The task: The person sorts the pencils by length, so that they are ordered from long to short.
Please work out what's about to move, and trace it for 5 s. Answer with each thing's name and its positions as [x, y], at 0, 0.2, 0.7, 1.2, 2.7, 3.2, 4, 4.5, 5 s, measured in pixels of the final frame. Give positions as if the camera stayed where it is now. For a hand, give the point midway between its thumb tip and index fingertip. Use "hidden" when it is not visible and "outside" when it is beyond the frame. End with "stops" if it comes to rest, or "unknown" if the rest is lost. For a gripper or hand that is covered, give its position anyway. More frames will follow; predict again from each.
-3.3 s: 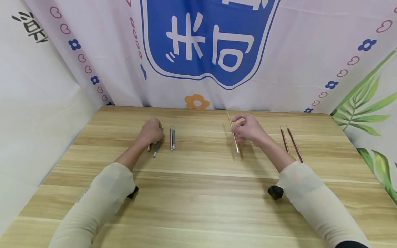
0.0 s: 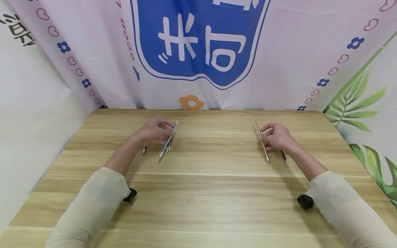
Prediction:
long yellow pencil: [262, 142] [262, 142] [263, 144] [266, 146] [269, 146] stops
medium teal pencil: [169, 139] [174, 139] [185, 137] [195, 137] [209, 139] [214, 139] [221, 143] [226, 145] [232, 148]
left hand: [168, 131] [173, 130] [183, 129] [193, 129] [208, 131] [213, 130] [220, 135] [225, 136] [230, 139]
right hand: [254, 135] [254, 136] [254, 139] [256, 140] [260, 142] stops

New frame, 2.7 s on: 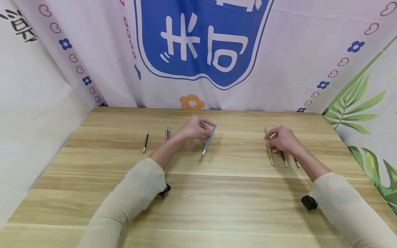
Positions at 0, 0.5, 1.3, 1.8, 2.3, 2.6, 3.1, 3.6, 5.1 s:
medium teal pencil: [209, 139] [215, 139] [222, 143] [227, 145] [232, 148] [235, 148] [241, 149] [250, 149] [260, 148]
left hand: [208, 131] [213, 130] [220, 135] [225, 137] [231, 139] [233, 140] [240, 141] [247, 140] [257, 139]

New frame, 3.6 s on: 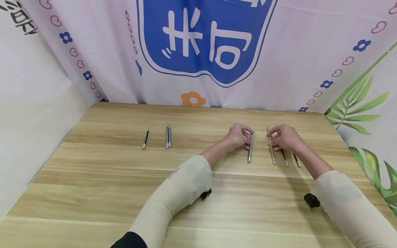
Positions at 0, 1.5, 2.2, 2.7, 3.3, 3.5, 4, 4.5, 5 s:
medium teal pencil: [251, 147] [260, 147] stops
left hand: [248, 139] [258, 138] [258, 139] [258, 140] [249, 140] [244, 140] [230, 133] [208, 129] [189, 125]
right hand: [262, 140] [262, 140] [262, 141] [263, 141] [262, 141] [262, 141] [265, 138] [260, 134] [249, 134]

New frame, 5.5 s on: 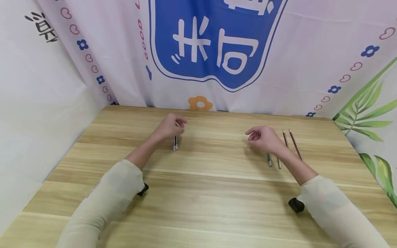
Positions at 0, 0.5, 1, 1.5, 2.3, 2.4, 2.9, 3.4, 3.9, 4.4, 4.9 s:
short red pencil: [174, 142] [174, 142] [174, 142] [174, 142] [174, 142] [174, 142] [174, 142] [171, 142] [170, 143] [169, 142] [167, 137]
left hand: [179, 127] [168, 126] [162, 127] [159, 128] [153, 128] [152, 128] [156, 129] stops
right hand: [242, 139] [227, 139] [209, 138] [192, 136] [174, 132] [172, 133] [166, 133] [165, 134] [165, 135] stops

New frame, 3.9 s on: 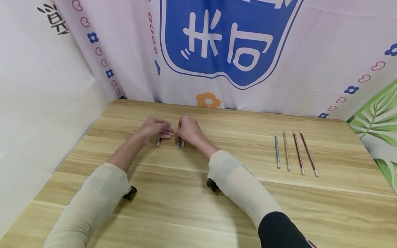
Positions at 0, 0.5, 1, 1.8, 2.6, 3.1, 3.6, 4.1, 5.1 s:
short red pencil: [179, 141] [178, 140] [176, 135] [182, 131] [199, 130] [208, 132] [218, 133] [227, 135] [246, 140]
short blue pencil: [183, 143] hidden hidden hidden [188, 133] stops
left hand: [165, 125] [163, 125] [164, 125] [172, 123] [178, 126] [178, 128] [180, 127] stops
right hand: [172, 132] [169, 134] [170, 133] [175, 128] [190, 127] [200, 129] [210, 129] [219, 131] [237, 135]

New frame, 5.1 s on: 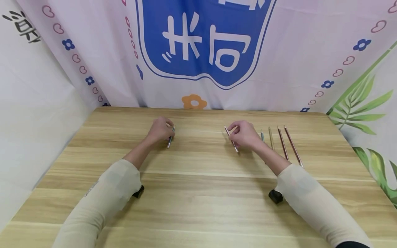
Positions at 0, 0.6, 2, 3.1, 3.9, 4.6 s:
short red pencil: [231, 139] [239, 141] [256, 142] [253, 146] stops
short blue pencil: [171, 138] [172, 139] [185, 139] [193, 139] [203, 140] [209, 141]
left hand: [168, 131] [169, 131] [183, 131] [190, 131] [201, 134] [207, 135]
right hand: [224, 135] [231, 135] [247, 137] [245, 141] stops

